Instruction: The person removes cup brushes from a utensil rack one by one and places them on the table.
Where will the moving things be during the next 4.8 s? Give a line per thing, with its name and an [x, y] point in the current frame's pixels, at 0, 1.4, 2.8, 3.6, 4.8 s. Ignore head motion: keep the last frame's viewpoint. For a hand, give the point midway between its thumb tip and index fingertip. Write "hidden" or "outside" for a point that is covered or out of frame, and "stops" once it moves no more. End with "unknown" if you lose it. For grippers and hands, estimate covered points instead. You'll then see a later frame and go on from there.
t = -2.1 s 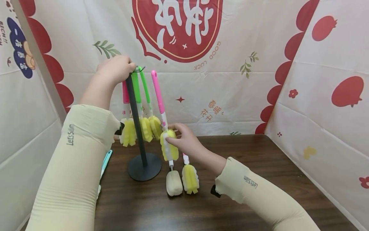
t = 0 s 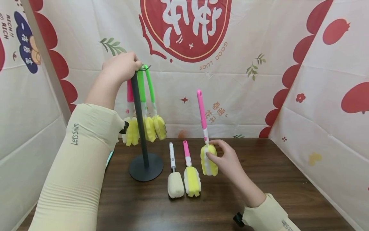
pink-handled yellow sponge brush: [206, 136] [214, 146] [208, 163] [207, 168] [208, 168]
right hand: [213, 149] [218, 156] [213, 167] stops

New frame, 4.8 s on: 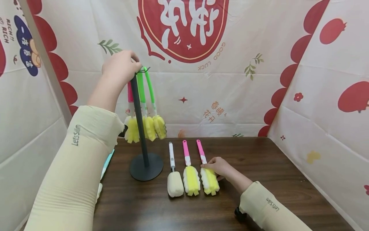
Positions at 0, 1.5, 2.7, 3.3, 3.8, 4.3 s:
green-handled brush with grey-striped yellow sponge: [155, 109] [155, 109] [155, 109] [155, 109] [155, 109] [153, 124]
left hand: [143, 62] [145, 79] [140, 71] [141, 70] [138, 71] [136, 69]
right hand: [211, 167] [209, 161] [202, 148] [183, 138] [169, 128] [160, 128]

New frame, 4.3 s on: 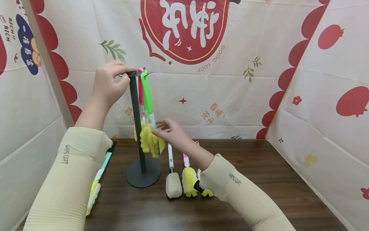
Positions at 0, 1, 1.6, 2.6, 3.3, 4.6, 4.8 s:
green-handled brush with grey-striped yellow sponge: [152, 122] [153, 118] [153, 118] [159, 115] [175, 116] [206, 140] [210, 141]
right hand: [160, 127] [158, 130] [158, 131] [163, 128] [176, 132] [209, 151] [213, 153]

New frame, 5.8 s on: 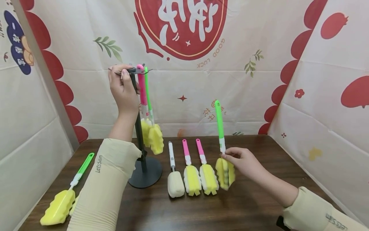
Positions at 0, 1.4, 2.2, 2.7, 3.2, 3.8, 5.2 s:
green-handled brush with grey-striped yellow sponge: [223, 147] [228, 155] [224, 158] [221, 160] [220, 161] [219, 163] [219, 165]
right hand: [227, 156] [234, 161] [232, 164] [229, 166] stops

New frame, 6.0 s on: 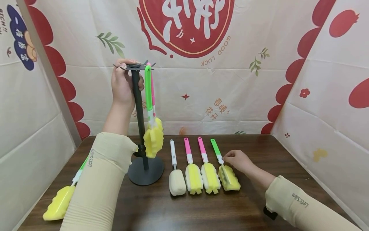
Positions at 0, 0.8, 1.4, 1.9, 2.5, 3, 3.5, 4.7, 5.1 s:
green-handled yellow sponge brush: [151, 117] [151, 117] [151, 117] [151, 117] [146, 122] [144, 121] [146, 121] [150, 122] [152, 122]
left hand: [135, 64] [132, 65] [130, 66] stops
right hand: [229, 159] [203, 148] [180, 142] [166, 140] [157, 137] [153, 138] [156, 138] [163, 141] [165, 141]

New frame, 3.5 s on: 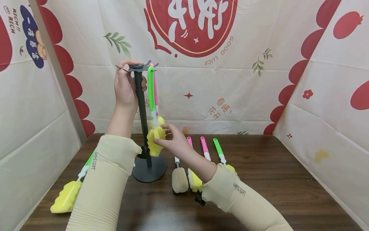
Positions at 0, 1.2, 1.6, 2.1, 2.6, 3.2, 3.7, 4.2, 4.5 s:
green-handled yellow sponge brush: [154, 117] [158, 117] [161, 118] [168, 118] [171, 121] [179, 124] [189, 131] [198, 133] [204, 134]
right hand: [162, 134] [169, 137] [171, 137] [177, 136] [178, 140] [186, 143] [198, 148] [208, 150] [214, 150]

